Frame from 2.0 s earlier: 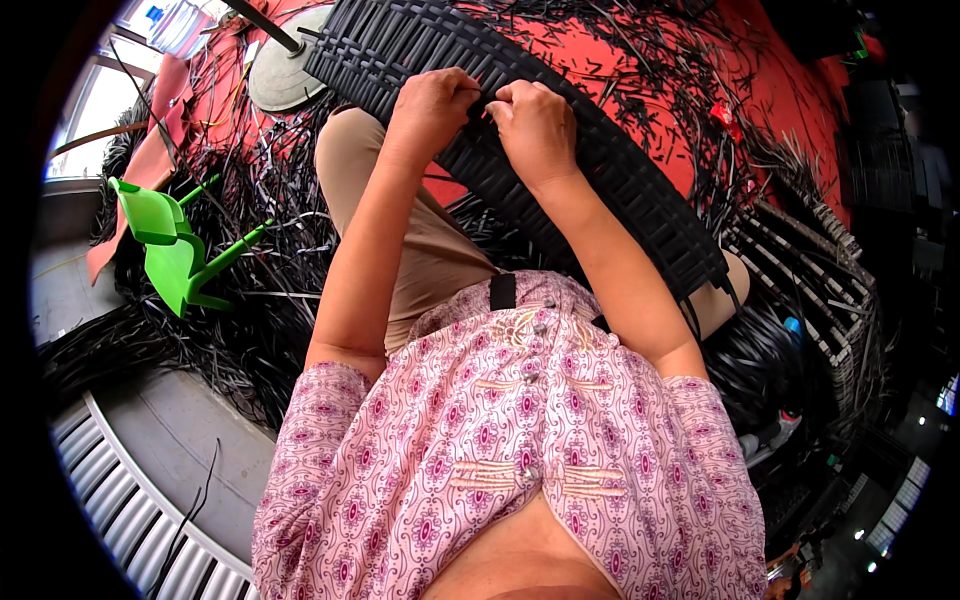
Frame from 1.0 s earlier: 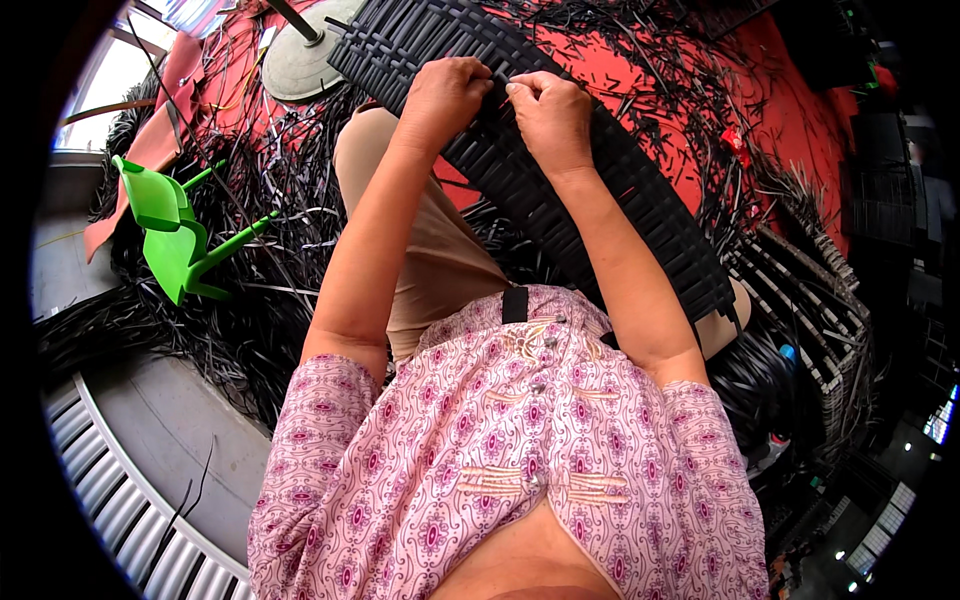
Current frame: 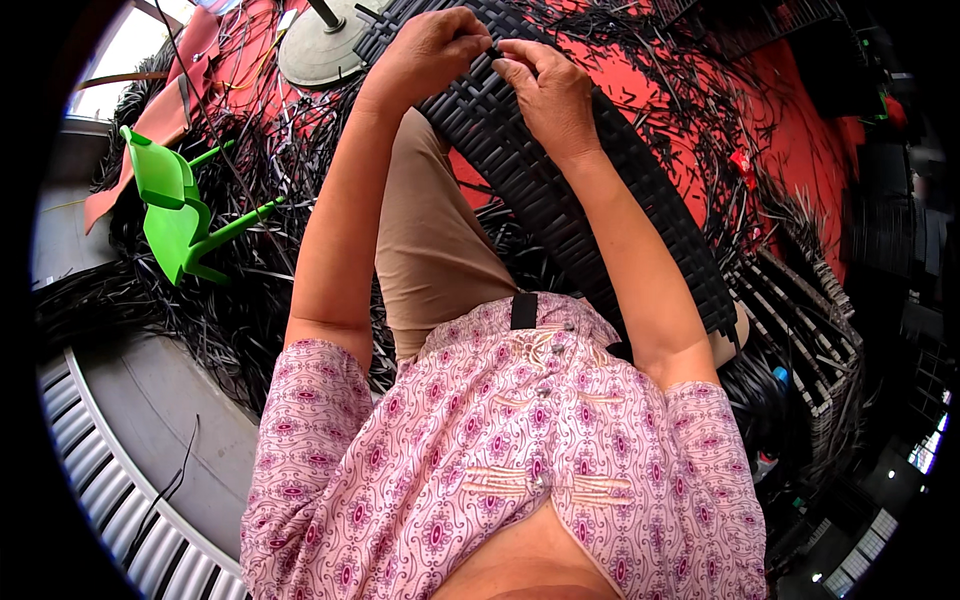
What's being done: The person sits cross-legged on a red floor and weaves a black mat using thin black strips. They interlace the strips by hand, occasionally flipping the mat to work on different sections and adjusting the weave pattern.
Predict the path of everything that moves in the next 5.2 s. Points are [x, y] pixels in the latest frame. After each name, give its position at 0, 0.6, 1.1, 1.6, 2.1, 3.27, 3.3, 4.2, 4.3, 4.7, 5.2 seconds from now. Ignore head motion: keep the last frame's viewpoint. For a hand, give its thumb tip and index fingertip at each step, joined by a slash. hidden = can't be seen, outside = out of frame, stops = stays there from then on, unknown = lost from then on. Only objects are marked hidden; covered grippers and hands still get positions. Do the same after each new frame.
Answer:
black woven mat panel: [558, 157] [558, 157] [559, 147] [551, 145] [537, 134] [536, 139] [536, 139] [529, 117] [533, 118] [526, 118] [546, 161]
thin black weaving strip: [494, 49] [503, 50] [495, 57] [483, 64] [453, 26] [461, 37] [461, 37] [438, 12] [439, 14] [428, 22] [395, 15]
left hand: [483, 42]/[480, 45] [489, 60]/[488, 52] [484, 57]/[489, 51] [473, 53]/[474, 54] [443, 14]/[440, 19] [453, 33]/[458, 29] [453, 34]/[457, 31] [427, 21]/[425, 16] [429, 24]/[427, 17] [419, 18]/[420, 14] [384, 27]/[394, 20]
right hand: [500, 61]/[505, 50] [517, 52]/[516, 49] [503, 59]/[506, 61] [492, 73]/[509, 73] [471, 30]/[476, 20] [467, 35]/[474, 38] [465, 35]/[474, 38] outside/[445, 1] [444, 3]/[451, 2] [433, 24]/[441, 20] [406, 25]/[409, 23]

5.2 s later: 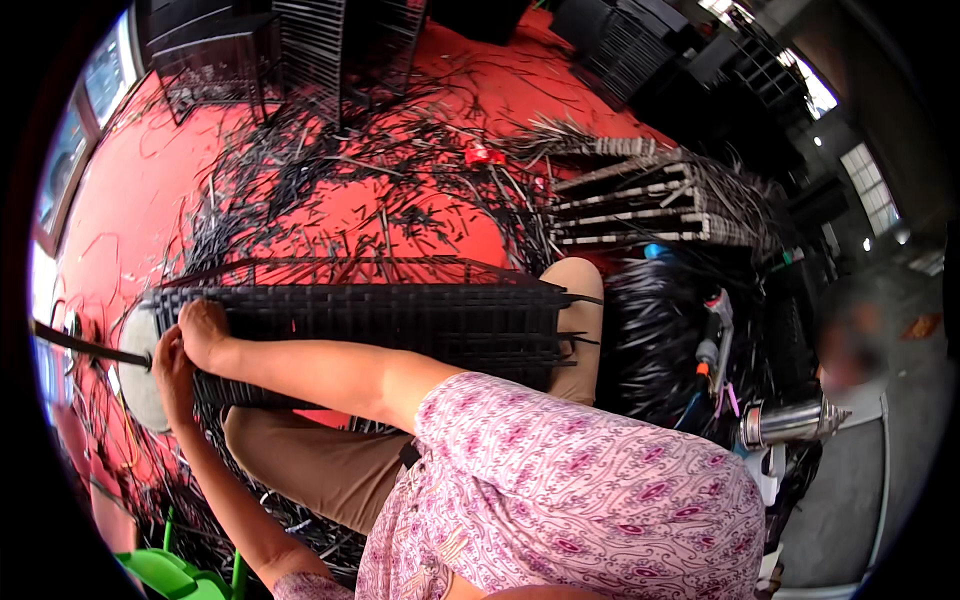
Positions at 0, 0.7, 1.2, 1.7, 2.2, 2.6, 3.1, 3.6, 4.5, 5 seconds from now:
black woven mat panel: [360, 330] [357, 334] [330, 354] [373, 329] [471, 265] [452, 299] [447, 301] [447, 301] [458, 295] [443, 303]
thin black weaving strip: [175, 327] [175, 340] hidden hidden hidden [277, 350] [274, 343] [282, 307] [310, 335] [286, 351]
left hand: [178, 343]/[178, 331] [157, 336]/[158, 343] [142, 329]/[143, 336] [143, 306]/[143, 315] [219, 314]/[218, 330] [275, 353]/[274, 357] [245, 357]/[245, 358] [277, 323]/[274, 319] [305, 338]/[296, 336] [269, 352]/[272, 360]
right hand: [188, 327]/[189, 324] [224, 361]/[221, 333] [496, 272]/[531, 243] [513, 251]/[527, 245] [572, 178]/[572, 181] [594, 175]/[601, 174] [350, 269]/[341, 257] [301, 312]/[294, 309] [320, 332]/[317, 325] [322, 345]/[308, 322]

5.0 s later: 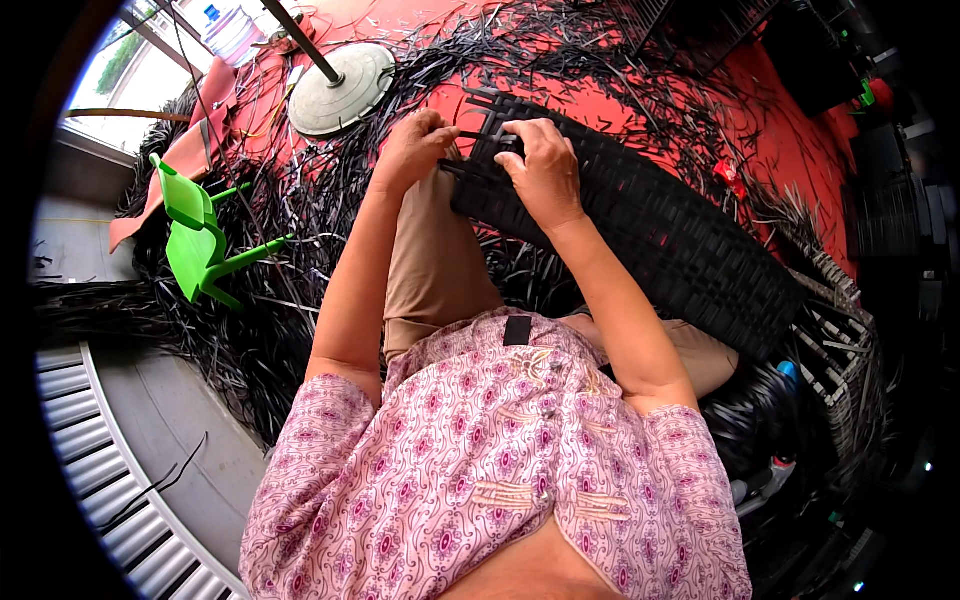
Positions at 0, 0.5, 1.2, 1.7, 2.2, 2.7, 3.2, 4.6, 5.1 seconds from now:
black woven mat panel: [630, 210] [627, 209] [625, 212] [636, 217] [652, 226] [656, 230] [691, 254] [633, 227] [622, 215]
left hand: [455, 127]/[451, 135] [437, 121]/[434, 128] [464, 123]/[462, 124] [473, 157]/[495, 146] [533, 183]/[537, 163] [533, 163]/[532, 125] [517, 162]/[518, 124] [441, 85]/[436, 103] [384, 32]/[353, 31]
right hand: [504, 155]/[511, 128] [524, 171]/[525, 152] [519, 171]/[516, 156] [569, 212]/[579, 187] [584, 199]/[609, 174] [595, 232]/[623, 205] [644, 245]/[672, 228] [780, 321]/[775, 314] [712, 312]/[705, 302]

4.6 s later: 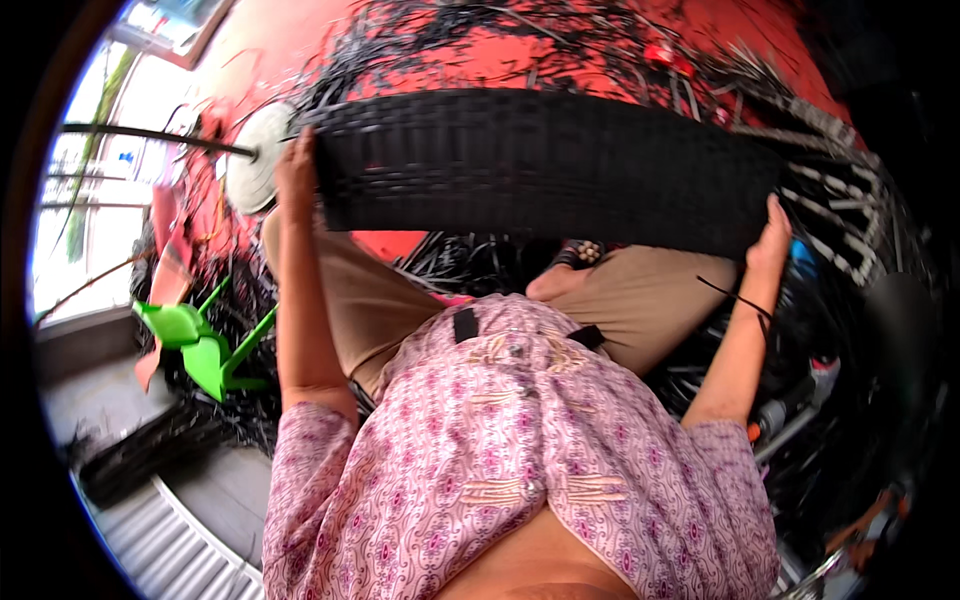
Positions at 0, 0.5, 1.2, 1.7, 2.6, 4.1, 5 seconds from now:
black woven mat panel: [540, 165] [484, 167] [487, 176] [487, 178] [492, 177] [440, 171] [473, 189]
left hand: [297, 134]/[306, 149] [239, 113]/[216, 127] [501, 212]/[507, 185] [539, 224]/[549, 198] [628, 218]/[627, 209] [651, 232]/[652, 223] [579, 238]/[588, 215]
right hand: [769, 193]/[761, 187] [672, 219]/[661, 210] [663, 238]/[659, 242] [667, 234]/[672, 232] [647, 233]/[667, 222] [672, 223]/[673, 225] [685, 208]/[679, 217]

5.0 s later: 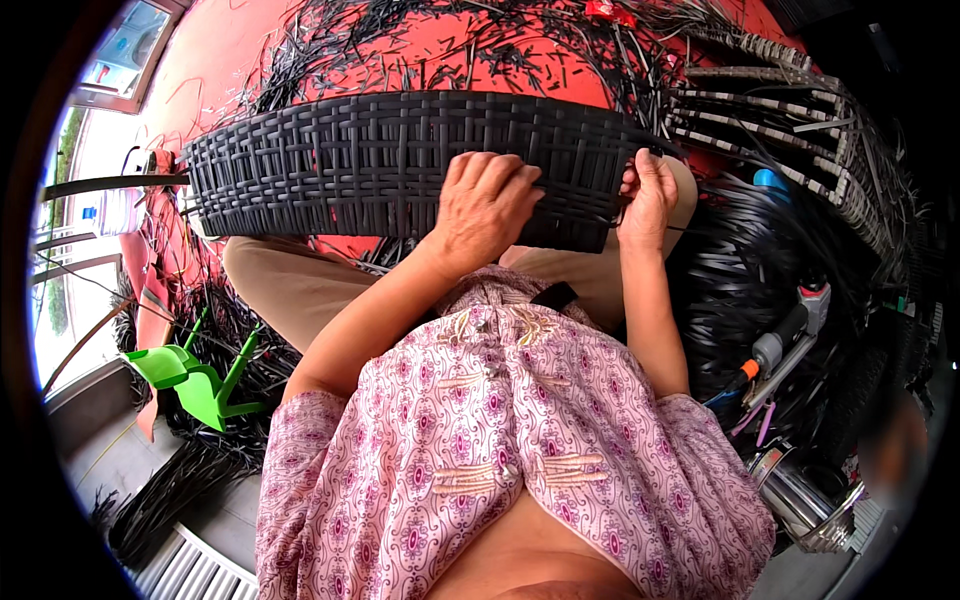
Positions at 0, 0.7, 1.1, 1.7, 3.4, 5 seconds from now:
black woven mat panel: [420, 165] [417, 159] [367, 161] [354, 167] [406, 167] [369, 143]
left hand: [533, 195]/[537, 169] [514, 186]/[503, 131] [505, 194]/[494, 139] [348, 175]/[300, 152] [334, 190]/[312, 155] [352, 366]/[359, 370]
right hand: [642, 150]/[637, 161] [648, 145]/[642, 154] [563, 132]/[579, 85] [562, 137]/[577, 95] [513, 202]/[524, 155] [503, 211]/[517, 167]

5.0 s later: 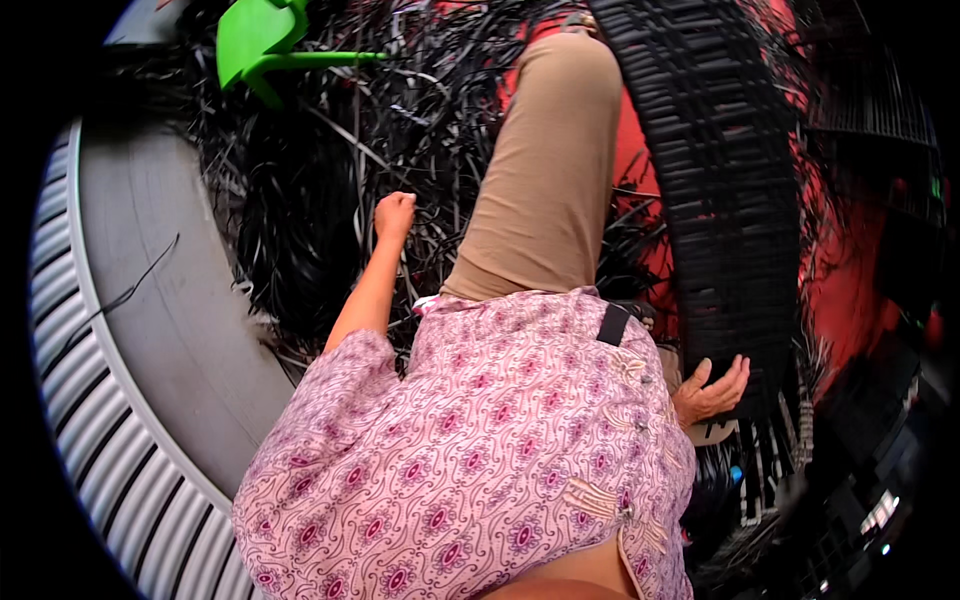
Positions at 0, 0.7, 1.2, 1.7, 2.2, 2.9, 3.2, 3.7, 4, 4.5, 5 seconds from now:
black woven mat panel: [720, 195] [724, 275] [715, 246] [690, 249] [688, 244] [680, 249] [681, 253] [712, 221] [727, 220] stops
thin black weaving strip: hidden hidden hidden hidden hidden [672, 359] [714, 380] [812, 515] [789, 464] [717, 395] [720, 433]
left hand: [407, 195]/[406, 203] [782, 250]/[802, 233] [768, 231]/[790, 202] [762, 233]/[783, 197] [761, 232]/[782, 193] [761, 230]/[782, 192] [757, 225]/[775, 183] [754, 209]/[781, 193] [772, 240]/[778, 235] [710, 395]/[723, 387] [673, 452]/[681, 454]
right hand: [710, 358]/[741, 354] [604, 406]/[604, 397] [644, 375]/[641, 361] [697, 391]/[702, 404] [660, 352]/[664, 361] [674, 355]/[671, 359] [719, 376]/[714, 378] [823, 553]/[821, 540] [786, 480]/[795, 471] [715, 408]/[711, 394] [714, 440]/[720, 437]

